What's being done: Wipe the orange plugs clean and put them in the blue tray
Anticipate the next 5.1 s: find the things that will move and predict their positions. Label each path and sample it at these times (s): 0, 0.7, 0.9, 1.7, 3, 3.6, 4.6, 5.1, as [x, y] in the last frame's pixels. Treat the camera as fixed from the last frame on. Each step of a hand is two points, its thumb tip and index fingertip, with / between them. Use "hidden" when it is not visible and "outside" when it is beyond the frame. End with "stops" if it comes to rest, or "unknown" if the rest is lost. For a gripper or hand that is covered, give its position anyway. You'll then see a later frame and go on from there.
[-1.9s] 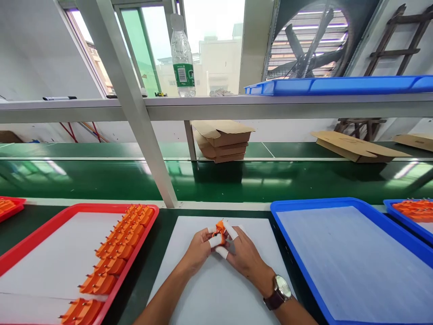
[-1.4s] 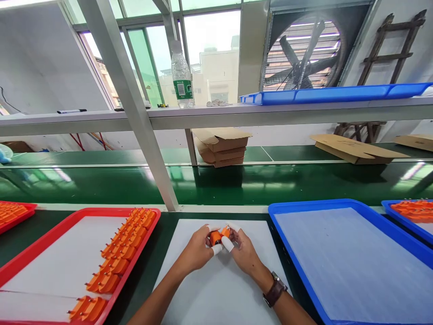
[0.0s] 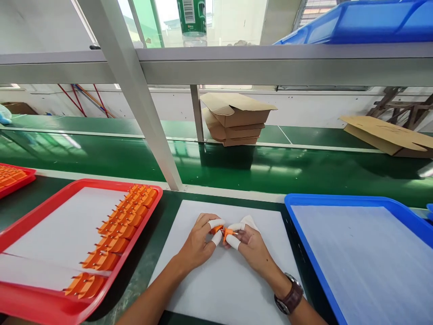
orange plug: [223, 233] [223, 235] [223, 236] [222, 238] [224, 247] [226, 245] stops
small white cloth: [248, 221] [248, 221] [248, 221] [248, 221] [234, 246] [237, 242] stops
left hand: [217, 234]/[228, 225] [221, 243]/[228, 227] [221, 244]/[227, 229] [224, 245]/[226, 232] [224, 250]/[228, 227] [225, 248]/[227, 223] [226, 252]/[229, 224] [226, 248]/[228, 219]
right hand: [227, 237]/[227, 233] [233, 241]/[228, 235] [231, 241]/[226, 236] [230, 242]/[224, 236] [233, 243]/[226, 239] [232, 239]/[228, 236] [238, 238]/[229, 236] [243, 244]/[228, 239]

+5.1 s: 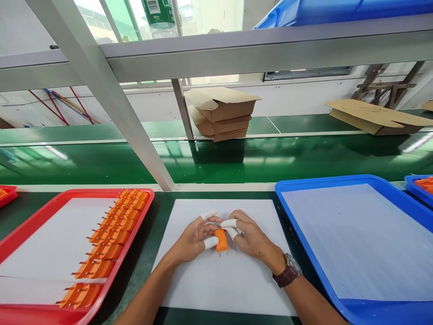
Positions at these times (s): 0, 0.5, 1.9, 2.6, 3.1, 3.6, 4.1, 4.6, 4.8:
orange plug: [221, 240] [222, 243] [223, 245] [224, 245] [223, 245] [223, 245] [219, 236] [218, 223] [220, 223]
left hand: [219, 240]/[220, 213] [220, 245]/[221, 215] [221, 248]/[223, 219] [222, 248]/[223, 220] [222, 248]/[223, 220] [222, 248]/[224, 220] [217, 233]/[218, 212] [214, 223]/[221, 215] [221, 231]/[223, 215]
right hand: [237, 234]/[221, 232] [237, 241]/[222, 241] [230, 237]/[222, 235] [229, 237]/[222, 238] [231, 237]/[225, 238] [232, 237]/[224, 238] [230, 231]/[222, 228] [228, 226]/[221, 219] [230, 224]/[222, 219]

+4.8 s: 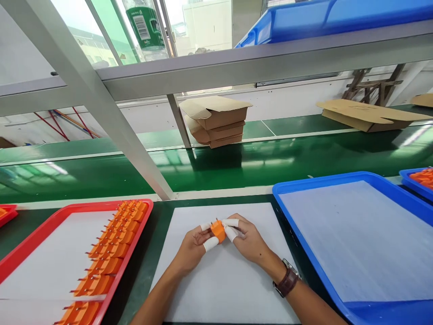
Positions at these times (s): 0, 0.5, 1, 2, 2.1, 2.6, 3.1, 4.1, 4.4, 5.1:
small white cloth: [229, 229] [219, 240] [222, 237] [220, 238] [220, 236] [218, 236] [222, 233] [218, 236] [220, 236] [227, 228]
left hand: [219, 238]/[221, 221] [216, 236]/[213, 218] [219, 238]/[214, 220] [217, 235]/[211, 219] [217, 235]/[211, 219] [217, 236]/[211, 223] [218, 234]/[212, 224] [211, 240]/[214, 233] [216, 235]/[212, 224] [222, 244]/[216, 229]
right hand: [228, 230]/[220, 226] [224, 241]/[213, 236] [225, 239]/[215, 234] [226, 239]/[214, 233] [226, 238]/[215, 231] [226, 238]/[213, 234] [228, 236]/[217, 233] [228, 240]/[213, 237] [227, 238]/[215, 235] [228, 229]/[221, 225]

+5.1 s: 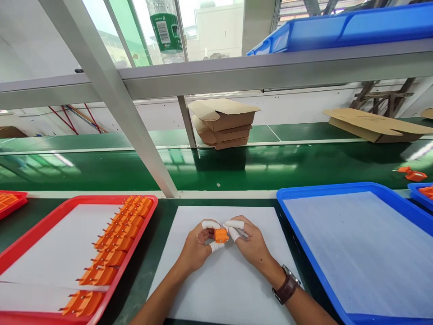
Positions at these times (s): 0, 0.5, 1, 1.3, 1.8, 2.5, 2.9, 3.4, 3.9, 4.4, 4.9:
orange plug: [221, 236] [224, 240] [225, 243] [222, 235] [216, 230] stops
small white cloth: [231, 229] [232, 229] [231, 233] [232, 227] [223, 237] stops
left hand: [225, 245]/[220, 230] [226, 248]/[224, 232] [228, 250]/[227, 236] [224, 245]/[220, 229] [222, 239]/[215, 226] [224, 239]/[217, 224] [225, 239]/[218, 223] [225, 241]/[214, 226] stops
right hand: [232, 230]/[225, 226] [230, 230]/[227, 225] [228, 235]/[226, 227] [230, 228]/[227, 223] [227, 239]/[218, 235] [232, 237]/[220, 231] [232, 236]/[220, 231] [231, 239]/[219, 234] [234, 237]/[224, 237] [238, 237]/[230, 245] [236, 239]/[230, 249]

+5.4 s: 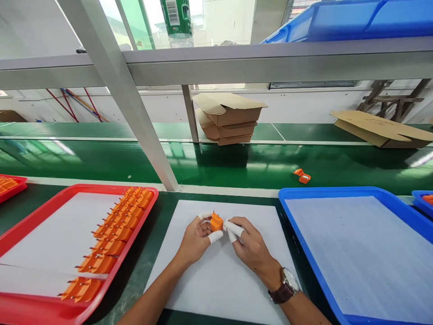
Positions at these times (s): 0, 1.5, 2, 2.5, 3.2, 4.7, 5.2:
orange plug: [216, 222] [212, 224] [209, 223] [210, 223] [209, 224] [211, 219] [200, 214]
orange plug: [302, 176] [302, 176] [260, 174] [298, 200] [302, 212] stops
left hand: [224, 236]/[217, 217] [215, 230]/[216, 220] [211, 230]/[214, 225] [211, 231]/[214, 215] [211, 233]/[211, 211] [209, 215]/[214, 214] [197, 209]/[201, 212]
right hand: [236, 233]/[225, 229] [253, 206]/[247, 194] [261, 177]/[261, 168] [299, 206]/[297, 190] [245, 237]/[234, 233] [234, 233]/[222, 229] [234, 232]/[224, 230]

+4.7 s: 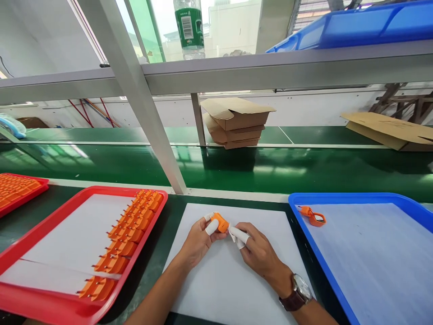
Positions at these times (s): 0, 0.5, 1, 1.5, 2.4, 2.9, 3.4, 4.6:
orange plug: [220, 223] [209, 218] [220, 231] [207, 222] [87, 254] [89, 263] [83, 268] hidden
small white cloth: [236, 237] [236, 235] [234, 242] [230, 243] [231, 242] [233, 240] [234, 239] [246, 234]
orange plug: [313, 217] [313, 217] [313, 217] [313, 217] hidden hidden hidden [312, 207]
left hand: [219, 218]/[223, 218] [207, 213]/[210, 215] [221, 223]/[223, 226] [213, 221]/[205, 208] [96, 254]/[99, 243] [93, 254]/[91, 262] [84, 248]/[93, 253] [174, 275]/[177, 277]
right hand: [243, 238]/[231, 233] [243, 236]/[233, 235] [242, 241]/[228, 237] [243, 244]/[231, 242] [239, 245]/[233, 239] unknown

